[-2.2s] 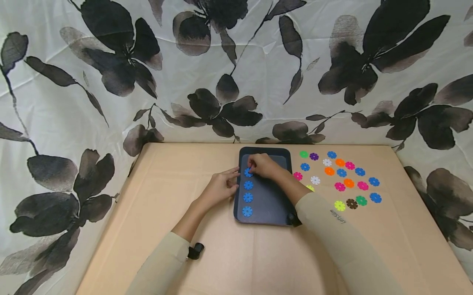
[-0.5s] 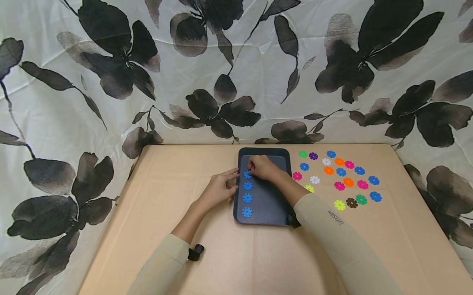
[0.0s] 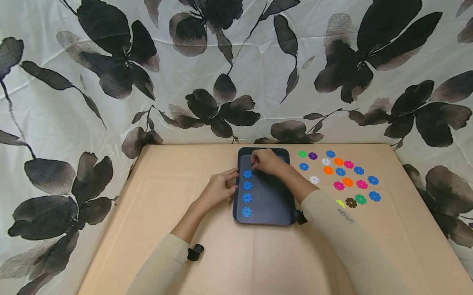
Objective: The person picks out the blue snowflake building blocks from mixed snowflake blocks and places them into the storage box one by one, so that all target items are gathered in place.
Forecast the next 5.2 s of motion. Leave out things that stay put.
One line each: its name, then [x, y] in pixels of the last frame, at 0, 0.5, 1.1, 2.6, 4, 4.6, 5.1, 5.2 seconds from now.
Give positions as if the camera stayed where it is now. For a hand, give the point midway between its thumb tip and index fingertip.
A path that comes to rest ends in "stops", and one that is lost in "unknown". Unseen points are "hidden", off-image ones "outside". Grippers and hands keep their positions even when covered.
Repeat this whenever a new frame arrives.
blue snowflake block: [304, 166] [304, 166] [304, 166] [304, 169] [285, 154] [262, 154] [251, 158] [249, 159]
right hand: [251, 166] [265, 153] [292, 153] [304, 169] [286, 152] [262, 152] [251, 155] [250, 156]

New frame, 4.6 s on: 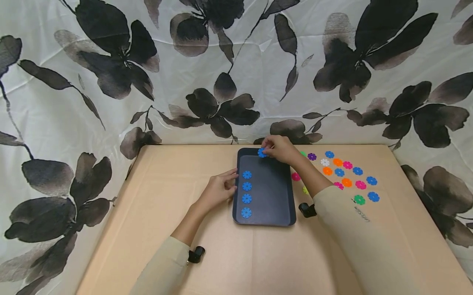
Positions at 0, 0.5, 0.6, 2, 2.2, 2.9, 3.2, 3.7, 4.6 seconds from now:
blue snowflake block: [262, 152] [251, 157] [250, 158] [248, 163] stops
right hand: [262, 150] [251, 154] [250, 155] [249, 161] [249, 161] [257, 155] [266, 149] [292, 151] [354, 170]

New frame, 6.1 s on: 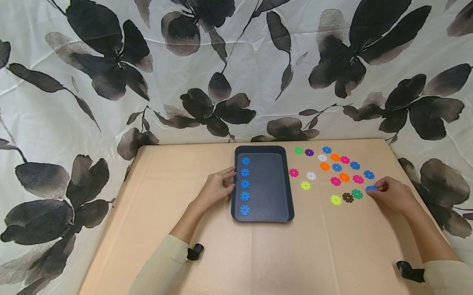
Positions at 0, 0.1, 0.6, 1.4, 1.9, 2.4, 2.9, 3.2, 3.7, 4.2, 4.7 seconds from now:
blue snowflake block: [372, 189] [372, 189] [370, 188] [342, 170] [314, 169] [289, 175] [271, 184] [265, 191] [262, 204] [261, 209] [261, 211]
right hand: [374, 191] [375, 191] [374, 189] [344, 170] [315, 170] [289, 175] [271, 183] [264, 191] [259, 204] [258, 209] [259, 211]

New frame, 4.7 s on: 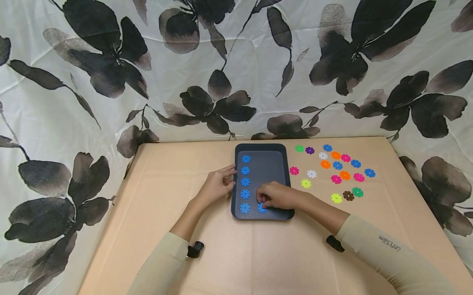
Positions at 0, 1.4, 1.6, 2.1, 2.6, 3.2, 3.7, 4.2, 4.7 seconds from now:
blue snowflake block: [370, 173] [370, 173] [370, 173] [370, 173] [370, 172] [371, 172] [370, 173] [353, 166] [319, 164]
right hand: [260, 208] [303, 172] [325, 165] [368, 162] [373, 172] [375, 174] [373, 172] [355, 164] [320, 163]

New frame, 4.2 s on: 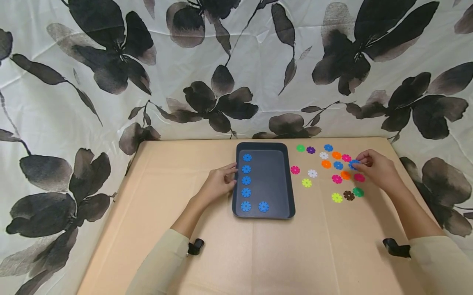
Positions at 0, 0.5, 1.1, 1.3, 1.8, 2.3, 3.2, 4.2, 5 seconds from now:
blue snowflake block: [354, 164] [320, 161] [285, 168] [279, 171] [267, 183] [263, 189] [261, 191] [263, 183] [263, 183]
left hand: [235, 176] [235, 176] [235, 175] [235, 176] [235, 176] [235, 176] [235, 176] [235, 176] [240, 166]
right hand: [356, 163] [321, 161] [286, 167] [278, 170] [264, 181] [260, 187] [259, 190] [274, 176] [335, 136]

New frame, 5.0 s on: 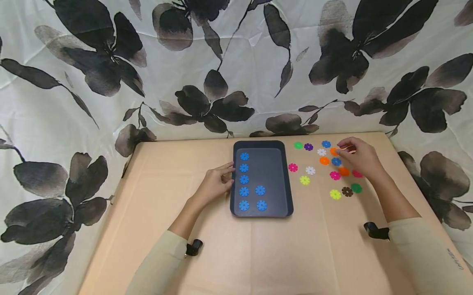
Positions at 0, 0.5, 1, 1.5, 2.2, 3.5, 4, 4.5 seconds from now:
blue snowflake block: [356, 182] [356, 182] [353, 154] [355, 149] [325, 142] [267, 151] [261, 160] [259, 165]
right hand: [337, 150] [359, 151] [357, 157] [357, 155] [327, 147] [266, 156] [259, 164] [257, 169]

